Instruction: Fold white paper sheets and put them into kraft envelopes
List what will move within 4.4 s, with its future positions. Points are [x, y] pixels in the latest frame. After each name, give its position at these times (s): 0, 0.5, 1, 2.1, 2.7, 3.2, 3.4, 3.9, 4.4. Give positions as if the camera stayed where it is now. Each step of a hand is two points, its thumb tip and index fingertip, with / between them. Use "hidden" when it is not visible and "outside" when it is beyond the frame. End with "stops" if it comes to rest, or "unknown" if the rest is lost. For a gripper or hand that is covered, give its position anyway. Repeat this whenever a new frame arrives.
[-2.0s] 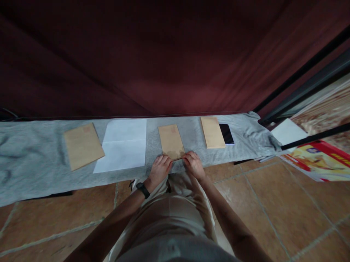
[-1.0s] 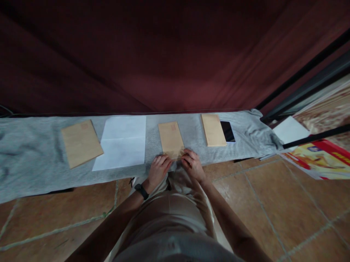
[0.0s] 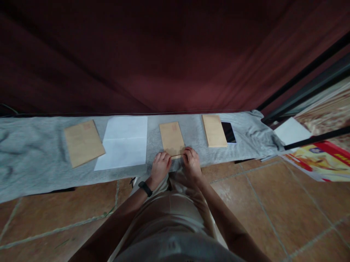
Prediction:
left hand: [170, 159]/[171, 161] [170, 158]/[171, 160] [175, 156]/[179, 147] [174, 153]/[176, 142] [173, 140]/[173, 132] [175, 134]/[177, 127] [171, 146]/[172, 138] unknown
right hand: [184, 156]/[181, 152] [172, 167]/[170, 156] [179, 160]/[179, 149] [172, 147]/[171, 140] [174, 148]/[175, 139] [174, 148]/[175, 139] [175, 148]/[176, 139] [175, 148]/[175, 139] [175, 156]/[172, 144]

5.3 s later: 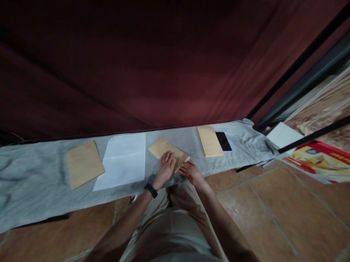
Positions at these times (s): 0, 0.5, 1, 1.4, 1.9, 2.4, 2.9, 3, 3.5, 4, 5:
kraft envelope: [168, 154] [165, 152] [167, 153] [167, 153] [167, 154] [167, 152] [167, 152] [167, 151] [168, 152] [197, 138] [211, 140]
left hand: [174, 161]/[174, 154] [170, 167]/[164, 157] [166, 166]/[159, 157] [165, 165]/[165, 159] [173, 148]/[172, 141] [175, 162]/[177, 153] [172, 178]/[176, 166] [174, 177]/[176, 166] [174, 176]/[176, 164] [175, 177]/[174, 164] [175, 177]/[175, 167]
right hand: [182, 162]/[181, 163] [175, 160]/[171, 162] unknown

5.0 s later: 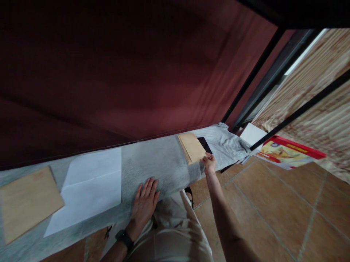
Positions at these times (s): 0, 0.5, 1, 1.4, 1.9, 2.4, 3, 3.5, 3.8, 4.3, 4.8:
white paper sheet: [89, 185] [89, 185] [89, 185] [86, 186] [83, 189] [134, 187] [141, 184] [138, 178] [138, 172] [138, 169] [139, 169]
left hand: [158, 193]/[158, 182] [158, 193]/[158, 182] [153, 192]/[153, 181] [120, 198]/[111, 190] [109, 200]/[117, 193] [163, 198]/[165, 193] [145, 177]/[146, 167] [117, 207]/[127, 195] [123, 189]/[124, 190] [125, 181]/[124, 182] [124, 183]/[122, 181]

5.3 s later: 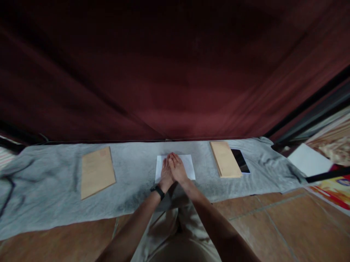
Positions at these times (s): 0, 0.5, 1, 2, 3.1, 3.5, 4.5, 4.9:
white paper sheet: [175, 168] [174, 168] [174, 168] [196, 172] [198, 170] [197, 169] [182, 170] [178, 167]
left hand: [175, 168]/[175, 158] [165, 168]/[161, 158] [162, 175]/[158, 166] [158, 184]/[155, 174] [156, 184]/[154, 172] [155, 185]/[153, 173] [172, 174]/[167, 167] [164, 169]/[160, 159]
right hand: [171, 160]/[169, 155] [179, 165]/[180, 157] [188, 166]/[190, 157] [203, 170]/[197, 170] [205, 174]/[201, 172] [204, 173]/[200, 172] [191, 174]/[189, 173] [197, 174]/[198, 169]

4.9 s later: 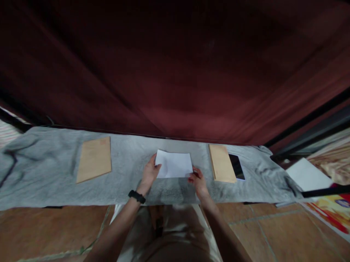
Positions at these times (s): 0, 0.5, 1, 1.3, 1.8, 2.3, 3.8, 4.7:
left hand: [159, 165]/[157, 155] [179, 170]/[178, 161] [169, 167]/[170, 158] [169, 165]/[166, 156] [176, 167]/[176, 158] [168, 166]/[165, 157] [167, 168]/[166, 159] [159, 170]/[155, 160]
right hand: [191, 174]/[193, 170] [192, 174]/[193, 168] [173, 166]/[171, 158] [179, 165]/[181, 157] [182, 163]/[182, 157] [179, 163]/[180, 156] [179, 165]/[180, 157] [185, 169]/[186, 160]

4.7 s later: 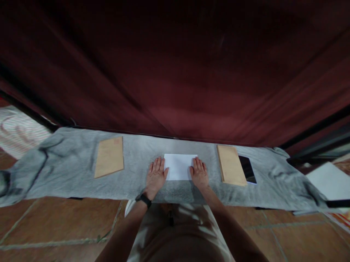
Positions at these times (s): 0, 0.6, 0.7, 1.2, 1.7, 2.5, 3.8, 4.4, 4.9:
white paper sheet: [180, 167] [180, 166] [181, 166] [182, 167] [181, 165] [189, 155] [182, 167] stops
left hand: [167, 169]/[163, 159] [167, 169]/[163, 159] [167, 168]/[164, 159] [167, 169]/[164, 160] [164, 169]/[164, 164] [172, 160]/[174, 158] [184, 167]/[182, 157] [177, 167]/[175, 157] [177, 167]/[174, 157]
right hand: [192, 169]/[194, 160] [198, 166]/[196, 165] [197, 166]/[196, 167] [181, 181]/[178, 169] [180, 179]/[179, 169] [199, 157]/[193, 154] [186, 170]/[185, 160] [179, 164]/[179, 156] [192, 166]/[194, 157]

